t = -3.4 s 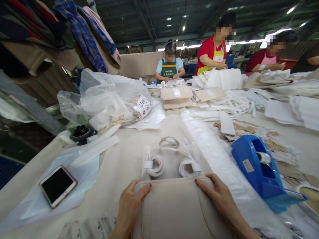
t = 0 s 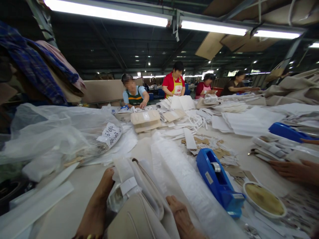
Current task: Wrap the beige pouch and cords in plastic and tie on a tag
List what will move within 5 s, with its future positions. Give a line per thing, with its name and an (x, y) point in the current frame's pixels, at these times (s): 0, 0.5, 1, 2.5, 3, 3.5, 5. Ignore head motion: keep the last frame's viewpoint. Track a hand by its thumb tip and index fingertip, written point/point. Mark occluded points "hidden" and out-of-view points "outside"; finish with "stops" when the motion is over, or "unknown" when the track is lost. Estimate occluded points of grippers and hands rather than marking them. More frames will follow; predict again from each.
beige pouch with coiled cords: (137, 216) (154, 226) (150, 224) hidden hidden (147, 192) hidden
translucent plastic strip: hidden hidden hidden (164, 174) (164, 176) (166, 181) (118, 170)
left hand: (124, 169)/(126, 171) (151, 175)/(151, 179) (147, 175)/(151, 169) unknown

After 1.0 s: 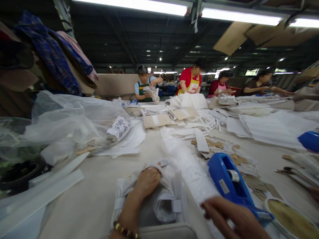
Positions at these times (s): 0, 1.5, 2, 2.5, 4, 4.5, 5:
beige pouch with coiled cords: (157, 226) hidden hidden (154, 192) hidden (163, 233) outside
translucent plastic strip: hidden (173, 175) (173, 178) (176, 183) (129, 167) (148, 196) (147, 204)

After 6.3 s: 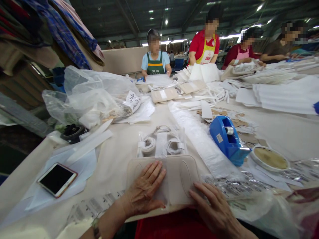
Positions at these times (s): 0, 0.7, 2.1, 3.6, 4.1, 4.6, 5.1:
beige pouch with coiled cords: (164, 181) (166, 161) (170, 150) (170, 163) stops
translucent plastic strip: (162, 173) (159, 165) (166, 166) (173, 181) (169, 167) (170, 164) (169, 177)
left hand: (165, 208)/(167, 172) (150, 182)/(161, 155) (159, 168)/(165, 145) (171, 184)/(174, 162) (157, 186)/(162, 164) (163, 172)/(167, 158) (169, 167)/(169, 159)
right hand: (205, 202)/(192, 194) (199, 180)/(200, 176) (173, 185)/(169, 180) (182, 186)/(175, 187) (179, 187)/(175, 185) (180, 183)/(173, 182) unknown

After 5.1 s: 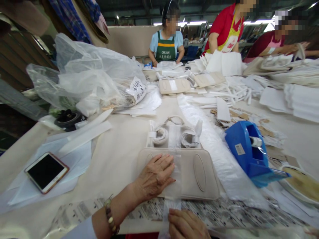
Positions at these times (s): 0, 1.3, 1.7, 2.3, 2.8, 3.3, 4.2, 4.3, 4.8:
translucent plastic strip: (173, 193) (174, 208) (172, 215) (175, 174) (174, 171) (176, 171) (175, 161) (176, 160) (178, 161)
left hand: (174, 179)/(174, 167) (173, 191)/(176, 158) (173, 188)/(177, 161) (170, 179)/(174, 170) (165, 185)/(175, 181) (171, 180)/(177, 170) (173, 180)/(180, 172) stops

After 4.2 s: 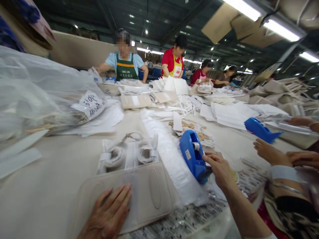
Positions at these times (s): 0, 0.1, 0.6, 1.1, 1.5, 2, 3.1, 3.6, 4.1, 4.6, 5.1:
beige pouch with coiled cords: (127, 198) (128, 197) (126, 197) (136, 195) (139, 195) (139, 194) (127, 196) (127, 196) (127, 195) (138, 193) (139, 195)
translucent plastic strip: (130, 183) (130, 181) (132, 181) (136, 192) (139, 190) (139, 188) (131, 183) (132, 183) (131, 185) (138, 188) (137, 189)
right hand: (203, 153)/(202, 160) (209, 155)/(208, 161) (212, 188)/(211, 195) (149, 238)/outside (130, 171)/(131, 175) (130, 160)/(131, 160) (207, 155)/(206, 162) (218, 189)/(215, 191) (210, 197)/(209, 199) (141, 186)/(143, 191) (133, 170)/(135, 172)

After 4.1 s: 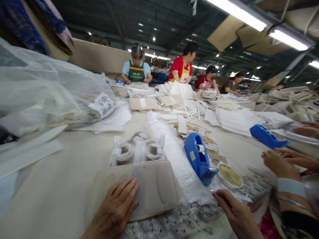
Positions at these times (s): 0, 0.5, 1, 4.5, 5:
beige pouch with coiled cords: (136, 190) (143, 190) (144, 190) (150, 159) (150, 159)
translucent plastic strip: (140, 181) (146, 184) (146, 185) (138, 157) (138, 157)
brown paper tag with string: hidden hidden hidden (209, 138) (238, 136)
right hand: (215, 197)/(214, 199) (152, 179)/(154, 183) (144, 165)/(145, 168) (215, 125)/(214, 127) (237, 113)/(237, 116)

